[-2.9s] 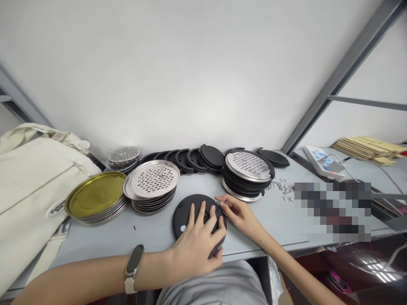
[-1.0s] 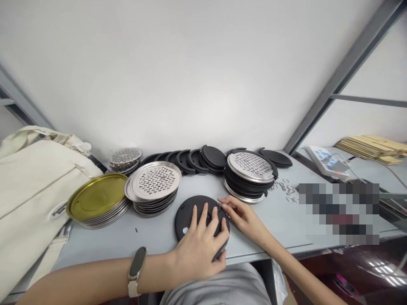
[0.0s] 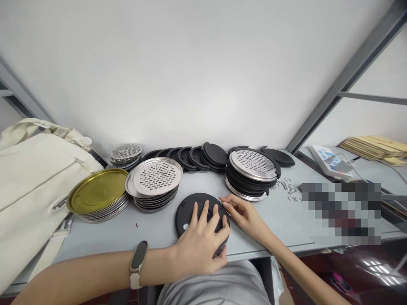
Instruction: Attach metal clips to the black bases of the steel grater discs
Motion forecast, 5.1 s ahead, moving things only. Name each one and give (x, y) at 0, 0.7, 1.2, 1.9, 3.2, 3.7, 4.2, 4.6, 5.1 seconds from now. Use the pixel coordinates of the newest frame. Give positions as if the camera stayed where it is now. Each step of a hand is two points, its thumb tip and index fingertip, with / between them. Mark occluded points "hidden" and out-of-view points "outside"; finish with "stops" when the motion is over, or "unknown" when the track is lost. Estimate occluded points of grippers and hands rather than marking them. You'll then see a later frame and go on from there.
right hand: (224, 203)/(222, 207) (224, 202)/(219, 199) (224, 202)/(222, 204) (223, 202)/(221, 206) (224, 203)/(219, 202) stops

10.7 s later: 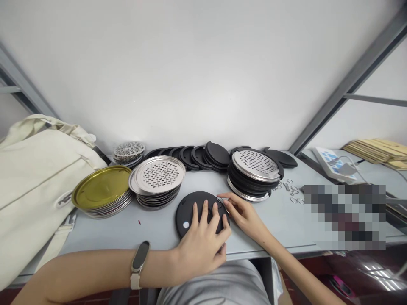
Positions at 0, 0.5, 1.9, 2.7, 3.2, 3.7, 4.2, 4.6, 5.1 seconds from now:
right hand: (225, 200)/(217, 196) (225, 201)/(217, 197) (221, 196)/(219, 201) (220, 199)/(215, 201) (222, 196)/(217, 199) (221, 198)/(219, 198) (221, 197)/(219, 202) stops

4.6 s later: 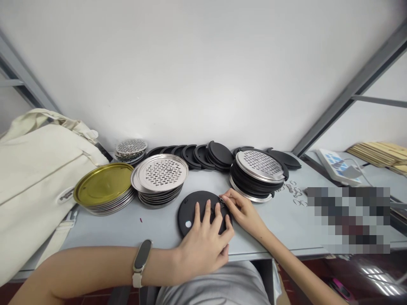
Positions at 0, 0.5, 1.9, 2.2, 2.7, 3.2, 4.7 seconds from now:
left hand: (228, 244)/(229, 219) (229, 246)/(229, 219) (226, 241)/(226, 216) (224, 235)/(222, 210) (227, 247)/(229, 220) unknown
right hand: (223, 197)/(224, 203) (224, 196)/(224, 203) (225, 205)/(227, 207) (227, 202)/(224, 196) (230, 197)/(229, 203) (227, 200)/(223, 198) (225, 200)/(226, 204)

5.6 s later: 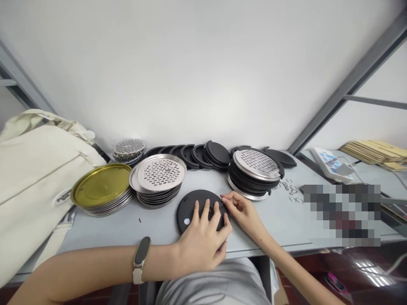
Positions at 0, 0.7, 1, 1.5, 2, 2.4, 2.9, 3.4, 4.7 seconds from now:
right hand: (223, 199)/(222, 201) (226, 199)/(222, 198) (226, 199)/(220, 196) (227, 202)/(224, 201) (227, 203)/(230, 213) (225, 200)/(233, 213) (225, 201)/(231, 213) (226, 203)/(229, 213) (224, 198)/(233, 207)

